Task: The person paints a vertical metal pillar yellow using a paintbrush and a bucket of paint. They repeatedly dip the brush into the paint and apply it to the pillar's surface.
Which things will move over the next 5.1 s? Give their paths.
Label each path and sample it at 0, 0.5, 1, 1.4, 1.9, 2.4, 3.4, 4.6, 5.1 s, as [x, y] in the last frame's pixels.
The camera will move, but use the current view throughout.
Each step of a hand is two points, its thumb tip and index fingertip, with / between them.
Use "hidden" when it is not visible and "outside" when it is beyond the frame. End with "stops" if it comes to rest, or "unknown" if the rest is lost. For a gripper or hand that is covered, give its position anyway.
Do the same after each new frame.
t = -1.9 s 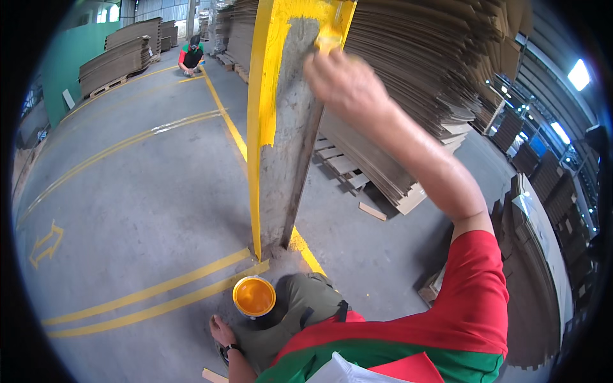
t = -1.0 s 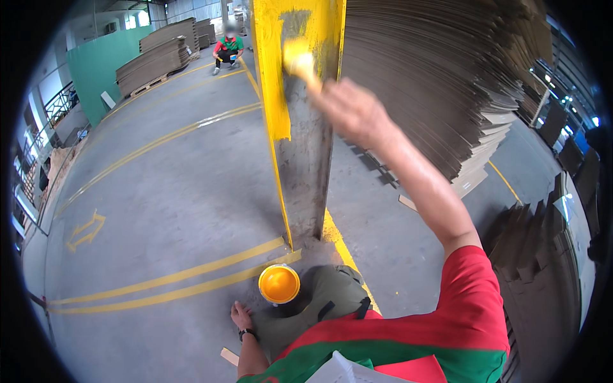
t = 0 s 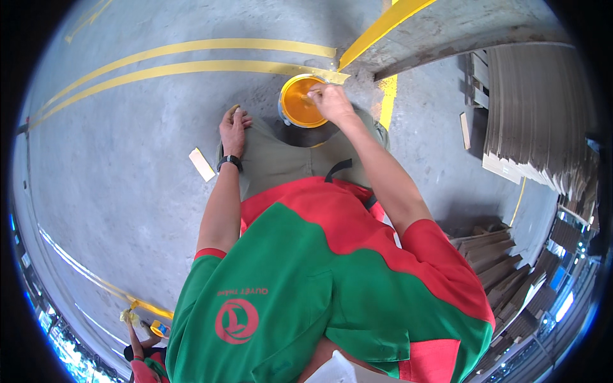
wooden-handled paintbrush: [309, 95] [313, 111] [324, 109] [326, 101] [451, 23] hidden hidden hidden hidden
right hand: [309, 94]/[311, 92] [321, 108]/[320, 106] [336, 119]/[333, 111] [354, 108]/[345, 109] [488, 62]/[477, 51] unknown

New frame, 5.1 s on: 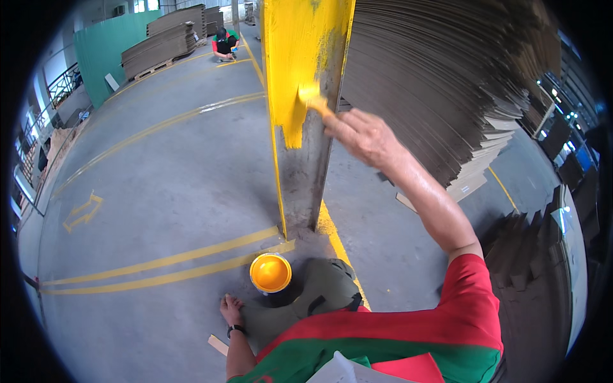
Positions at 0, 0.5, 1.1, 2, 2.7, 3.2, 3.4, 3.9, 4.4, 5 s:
wooden-handled paintbrush: [317, 103] [323, 46] [321, 65] [319, 34] [272, 267] [278, 265] [277, 279] [303, 198] [298, 165] [310, 108]
right hand: [332, 117]/[324, 103] [339, 70]/[329, 56] [342, 88]/[334, 69] [340, 63]/[319, 57] [271, 267]/[272, 263] [279, 264]/[281, 260] [282, 272]/[282, 271] [315, 202]/[314, 195] [312, 192]/[309, 181] [332, 127]/[329, 119]

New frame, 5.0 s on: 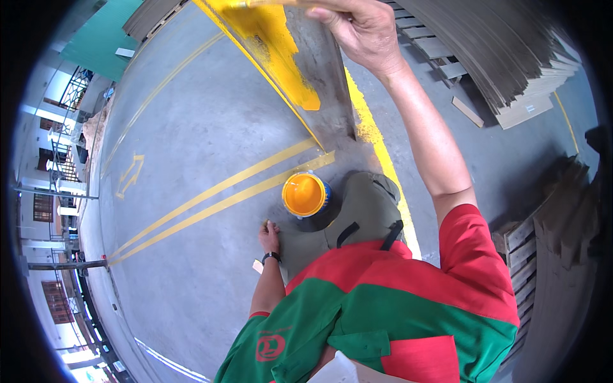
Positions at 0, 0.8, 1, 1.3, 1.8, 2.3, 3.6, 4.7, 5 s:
wooden-handled paintbrush: [268, 3] [266, 13] outside [315, 90] [287, 36] outside hidden outside outside
right hand: [313, 18]/[306, 8] [308, 1]/[296, 7] outside [334, 78]/[330, 81] outside outside unknown

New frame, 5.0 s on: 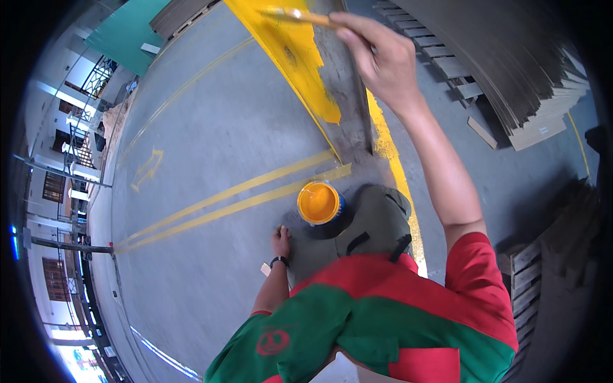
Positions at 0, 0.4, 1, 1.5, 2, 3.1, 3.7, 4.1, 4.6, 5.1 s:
wooden-handled paintbrush: [305, 16] [328, 70] [317, 64] [318, 71] [325, 77] [321, 195] [321, 196] [332, 198] [326, 195] [322, 202]
bucket of yellow paint: [319, 204] [319, 204] [319, 204] [319, 204] [319, 204] [319, 204] [319, 204] [328, 201] [335, 195] [324, 201]
left hand: [282, 225]/[285, 225] [273, 227]/[278, 224] [282, 226]/[283, 224] [290, 225]/[287, 222] [290, 226]/[287, 222] [288, 228]/[286, 224] [301, 217]/[303, 214] [323, 220]/[324, 219] [321, 205]/[333, 209] [313, 210]/[324, 208]
right hand: [337, 41]/[330, 27] [354, 87]/[349, 75] [353, 102]/[329, 90] [348, 104]/[329, 96] [361, 109]/[337, 96] [318, 193]/[321, 188] [319, 194]/[322, 189] [338, 194]/[341, 189] [327, 192]/[328, 187] [320, 206]/[324, 202]

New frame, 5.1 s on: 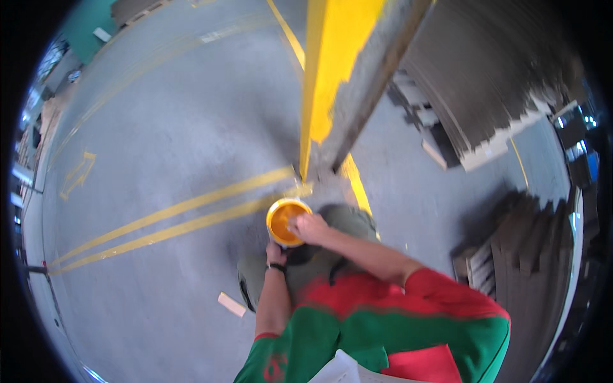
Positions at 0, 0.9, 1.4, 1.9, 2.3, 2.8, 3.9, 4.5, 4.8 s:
wooden-handled paintbrush: [290, 223] [308, 206] [324, 181] [346, 115] [322, 166] [345, 121] [337, 147] [372, 79] [356, 122]
left hand: [270, 231]/[280, 229] [273, 229]/[278, 229] [246, 245]/[245, 243] [247, 246]/[245, 242] [245, 260]/[244, 255] [247, 258]/[245, 254] [247, 256]/[246, 251] stops
right hand: [290, 228]/[291, 223] [322, 203]/[319, 202] [342, 189]/[339, 182] [357, 138]/[360, 126] [334, 176]/[333, 170] [367, 130]/[357, 128] [349, 164]/[345, 151] [382, 117]/[381, 100] [365, 133]/[363, 120]

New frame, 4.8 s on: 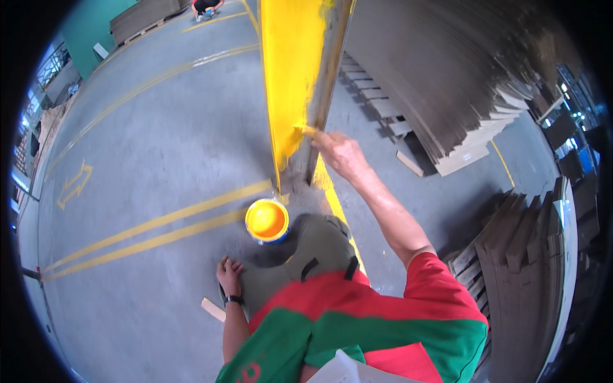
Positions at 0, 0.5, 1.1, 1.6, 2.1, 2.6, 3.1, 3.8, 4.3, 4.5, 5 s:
wooden-handled paintbrush: [310, 131] [331, 15] [319, 52] outside outside outside outside [298, 42] [265, 220] [267, 217] [273, 220]
left hand: [228, 259]/[227, 255] [227, 259]/[227, 255] [228, 259]/[227, 254] [228, 258]/[227, 253] [229, 259]/[227, 254] [228, 258]/[227, 254] [228, 259]/[227, 254] [228, 258]/[230, 257] [215, 260]/[223, 256] stops
right hand: [319, 141]/[316, 130] [337, 44]/[330, 25] [323, 70]/[320, 55] [344, 7]/outside outside outside outside [320, 80]/[325, 62] [265, 219]/[267, 214] [268, 216]/[268, 212] [287, 215]/[285, 214]

